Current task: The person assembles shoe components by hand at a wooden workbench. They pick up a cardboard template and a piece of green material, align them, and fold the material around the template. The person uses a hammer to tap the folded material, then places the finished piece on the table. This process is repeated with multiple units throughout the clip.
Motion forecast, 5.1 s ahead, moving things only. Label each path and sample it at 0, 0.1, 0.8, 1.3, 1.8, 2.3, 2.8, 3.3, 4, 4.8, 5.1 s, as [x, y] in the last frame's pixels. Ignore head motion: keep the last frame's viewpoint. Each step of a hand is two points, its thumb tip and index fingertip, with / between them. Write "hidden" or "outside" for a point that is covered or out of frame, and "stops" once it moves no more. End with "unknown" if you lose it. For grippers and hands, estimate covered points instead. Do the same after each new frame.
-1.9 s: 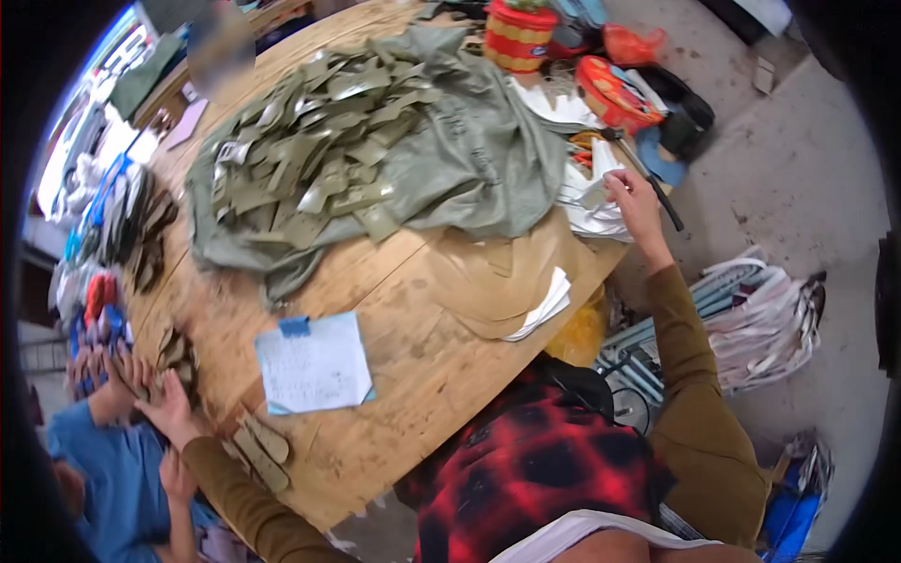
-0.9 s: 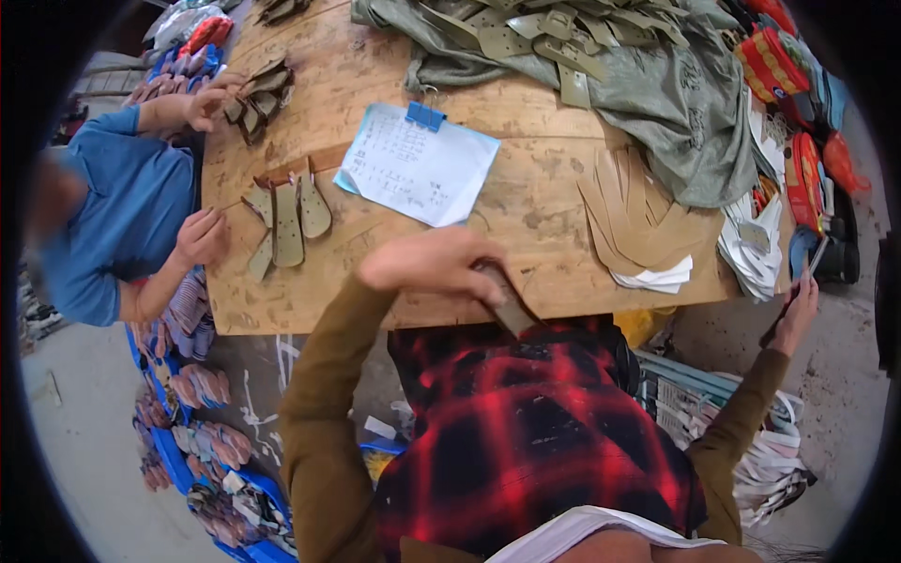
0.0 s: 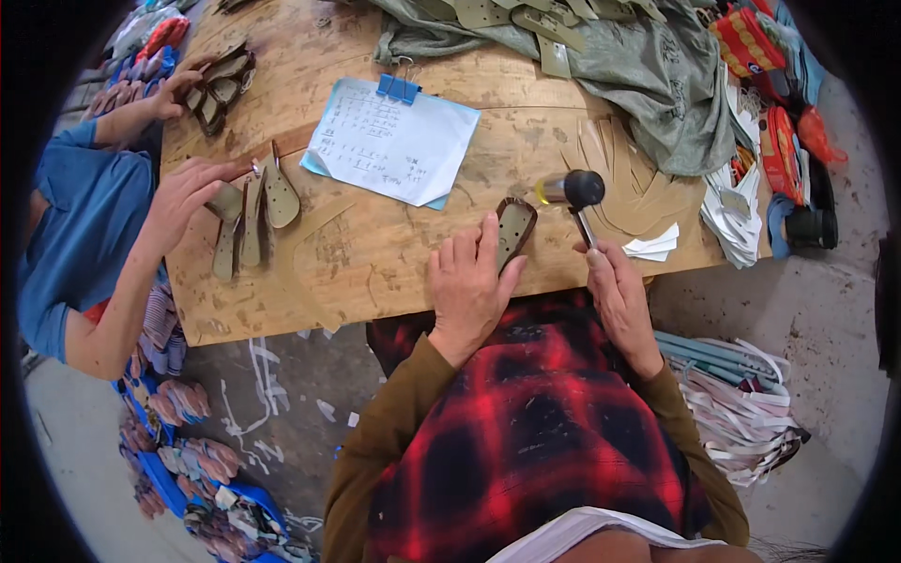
black-headed mallet hammer: [581, 208] [592, 196] [552, 223] [553, 216] [642, 165] [611, 205] [777, 207] [762, 194] [773, 216] stops
olive insole piece with brown edging: [511, 234] [508, 234] [511, 247] [523, 258] [527, 261] [526, 265] [488, 224] [480, 221] [248, 43] [226, 87] [226, 87]
left hand: [514, 264]/[490, 216] [512, 262]/[487, 217] [505, 255]/[485, 231] [526, 278]/[541, 297] [529, 284]/[541, 302] [526, 283]/[539, 299] [457, 242]/[471, 294] [453, 238]/[473, 279] [266, 35]/[272, 54] [536, 242]/[539, 233] [597, 238]/[595, 204]
right hand: [594, 255]/[581, 248] [605, 253]/[592, 236] [571, 260]/[570, 254] [585, 253]/[571, 249] [652, 234]/[638, 221] [620, 255]/[608, 251] [769, 232]/[762, 229] [766, 206]/[768, 212] [733, 204]/[730, 196] [614, 220]/[621, 207] [612, 216]/[624, 200]

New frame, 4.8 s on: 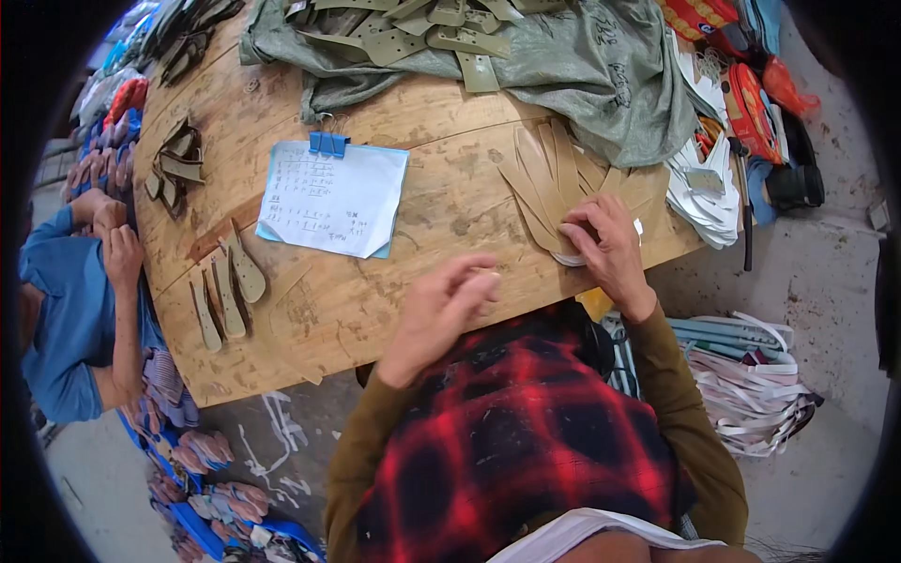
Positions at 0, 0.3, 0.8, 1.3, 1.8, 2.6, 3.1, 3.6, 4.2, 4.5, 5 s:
tan V-shaped strip: [556, 225] [558, 222] [560, 216] [563, 218] [464, 218] [402, 244] [390, 245] [406, 246] [411, 252] [414, 255] [437, 271]
olive perforated insole piece: [477, 72] [477, 72] [477, 72] [477, 72] [477, 72] [495, 13] [494, 61] [460, 217] [466, 237] [468, 245] [468, 306]
left hand: [485, 276]/[491, 262] [551, 257]/[544, 222] [543, 248]/[540, 202] [544, 247]/[540, 205] [471, 223]/[486, 218] [382, 242]/[400, 218] [378, 245]/[388, 212] [393, 247]/[428, 218] unknown
right hand: [572, 232]/[577, 217] [569, 227]/[579, 209] [567, 226]/[582, 206] [577, 219]/[580, 205] [490, 177]/[493, 180] [513, 70]/[502, 65] [496, 68]/[491, 58] [457, 248]/[446, 212] [461, 264]/[448, 228] [461, 268]/[449, 235] [483, 296]/[469, 284]

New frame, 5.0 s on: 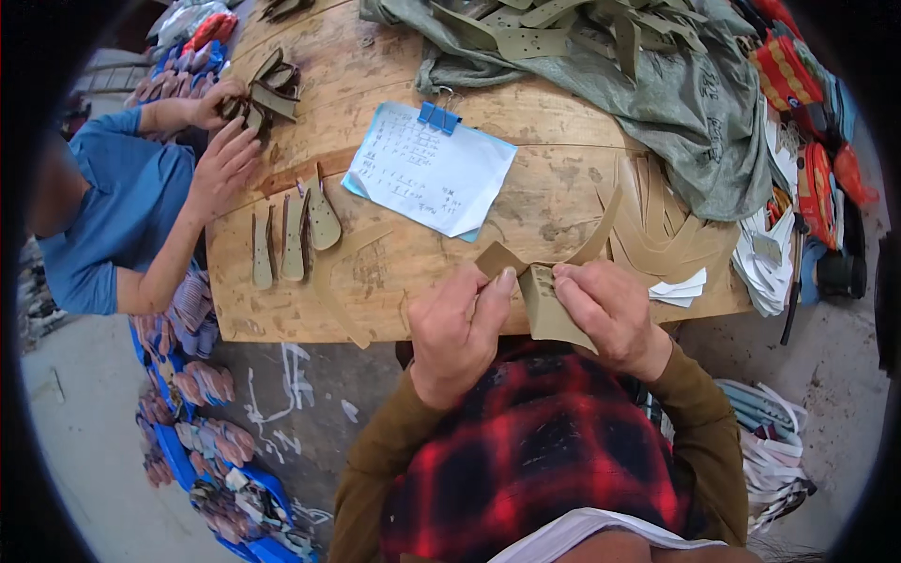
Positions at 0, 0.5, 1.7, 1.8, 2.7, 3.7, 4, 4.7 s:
tan V-shaped strip: [528, 266] [566, 251] [516, 288] [511, 291] [533, 240] [561, 269] [556, 268] [502, 276]
olive perforated insole piece: [552, 307] [543, 290] [541, 291] [538, 290] [517, 310] [534, 297] [531, 288] [521, 301]
left hand: [505, 277]/[495, 286] [510, 297]/[521, 262] [533, 252]/[536, 265] [518, 233]/[526, 247] [513, 295]/[499, 280] [536, 307]/[507, 282] [509, 286]/[508, 270] [527, 306]/[535, 286]
right hand: [565, 301]/[561, 285] [557, 294]/[557, 280] [536, 319]/[523, 287] [540, 312]/[532, 281] [552, 262]/[533, 251] [561, 277]/[539, 262] [570, 271]/[554, 273] [534, 255]/[539, 280]

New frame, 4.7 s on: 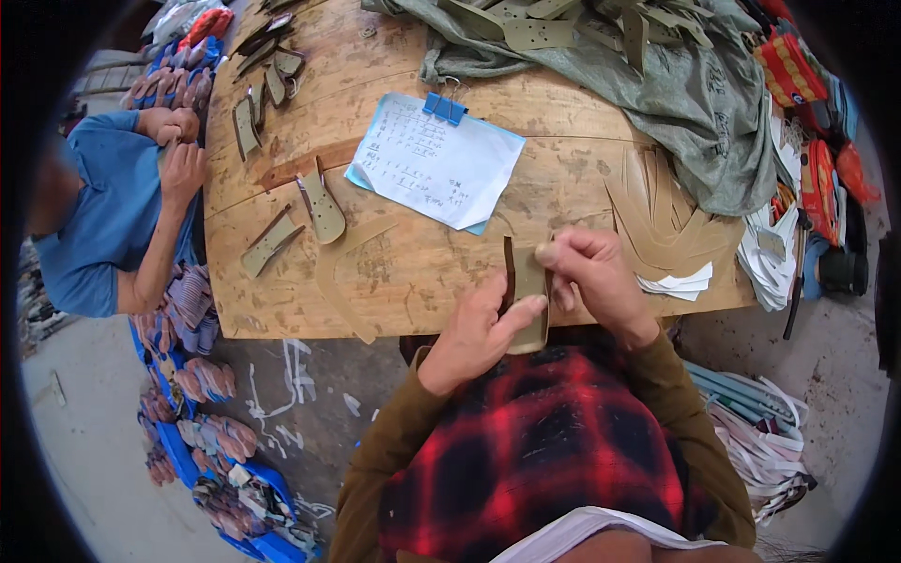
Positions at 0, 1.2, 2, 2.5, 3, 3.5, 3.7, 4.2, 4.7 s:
tan V-shaped strip: [508, 270] [260, 170] stops
olive perforated insole piece: [528, 296] [250, 169] stops
tan V-shaped strip: [325, 265] [401, 278] [494, 271] [512, 279] [516, 275] [509, 269] [509, 267] [516, 263] [540, 280]
olive perforated insole piece: hidden [642, 32] [648, 78] [660, 89] [590, 245] [574, 263] [575, 262] [579, 264] [563, 318]
left hand: [535, 301]/[543, 280] [394, 276]/[387, 249] [451, 254]/[485, 231] [479, 253]/[513, 228] [499, 255]/[533, 233] [509, 257]/[547, 240] [510, 258]/[546, 240] [519, 261]/[553, 240] [517, 278]/[513, 281]
right hand: [543, 250]/[547, 275] [641, 42]/[650, 34] [665, 71]/[675, 50] [682, 122]/[680, 108] [577, 271]/[571, 234] [563, 285]/[559, 245] [562, 285]/[559, 242] [564, 288]/[565, 253] [573, 320]/[569, 304]

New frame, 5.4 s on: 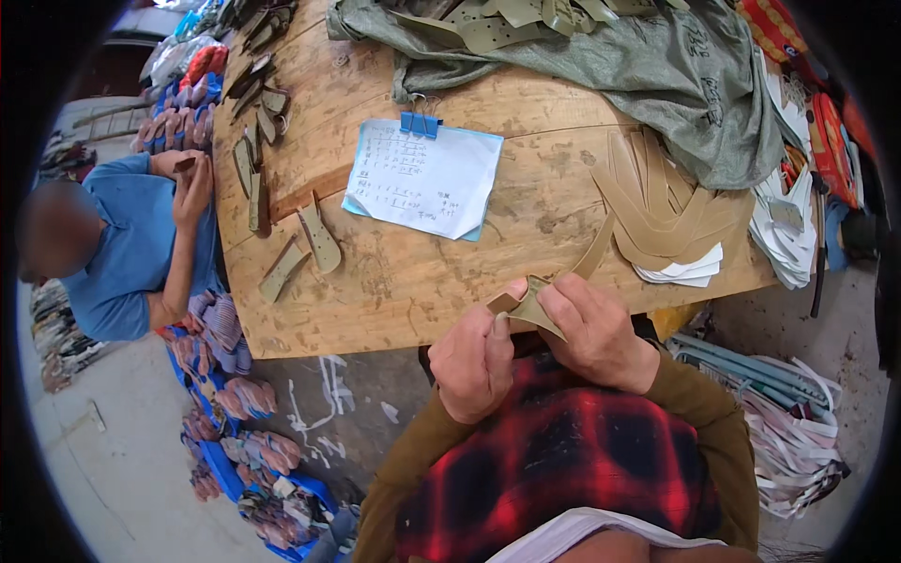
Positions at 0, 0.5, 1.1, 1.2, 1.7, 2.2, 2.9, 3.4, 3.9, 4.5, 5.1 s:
tan V-shaped strip: [515, 293] [528, 249] [517, 270] [516, 273] [536, 243] [486, 246] [539, 265] [540, 260] [515, 248] [530, 292] [297, 198]
olive perforated insole piece: [536, 307] [549, 287] [535, 293] [541, 283] [534, 293] [481, 305] [505, 306] [521, 288] [505, 255] [513, 300] [292, 196]
left hand: [497, 315]/[504, 292] [510, 289]/[525, 271] [513, 240]/[526, 227] [494, 245]/[516, 228] [520, 305]/[522, 253] [483, 304]/[468, 274] [495, 302]/[482, 295] [492, 285]/[492, 275] [498, 274]/[486, 251] [516, 311]/[519, 294] [259, 241]/[233, 227]
right hand: [552, 315]/[545, 293] [540, 318]/[527, 280] [535, 314]/[523, 279] [537, 308]/[525, 269] [527, 310]/[520, 283] [537, 306]/[523, 239] [524, 277]/[507, 267] [543, 268]/[521, 260] [604, 224]/[568, 207] [567, 205]/[555, 211] [667, 249]/[677, 240]

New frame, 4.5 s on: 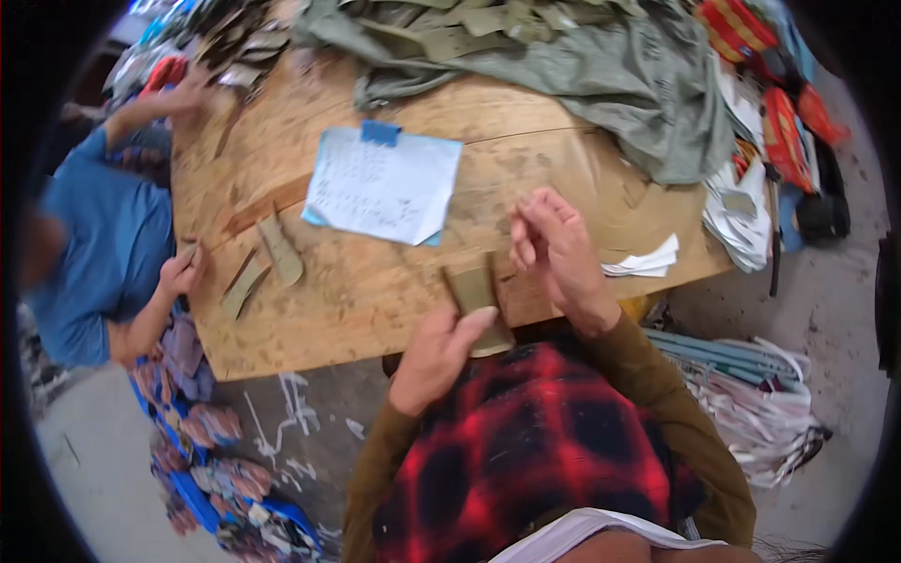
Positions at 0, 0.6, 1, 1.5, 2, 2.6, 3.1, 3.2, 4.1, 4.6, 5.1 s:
tan V-shaped strip: [493, 293] [257, 209] stops
olive perforated insole piece: [476, 303] [250, 207] stops
tan V-shaped strip: hidden [609, 228] [502, 235] [428, 262] [450, 265] [460, 265] [459, 260] [462, 263] [488, 285] [491, 283] [464, 299]
olive perforated insole piece: hidden hidden hidden [530, 16] [616, 40] [524, 245] [524, 251] [522, 251] [510, 304] [503, 289] [489, 293]
left hand: [481, 312]/[482, 296] [220, 254]/[192, 241] [526, 249]/[550, 243] [414, 250]/[450, 225] [404, 255]/[445, 230] [451, 260]/[483, 235] [455, 261]/[487, 237] unknown
right hand: [527, 205]/[515, 211] [624, 243]/[633, 234] [543, 255]/[544, 235] [543, 38]/[532, 19] [625, 54]/[624, 47] [519, 272]/[509, 235] [518, 273]/[508, 242] [513, 281]/[511, 247] [530, 307]/[521, 289] [516, 303]/[508, 281] [497, 322]/[477, 281]

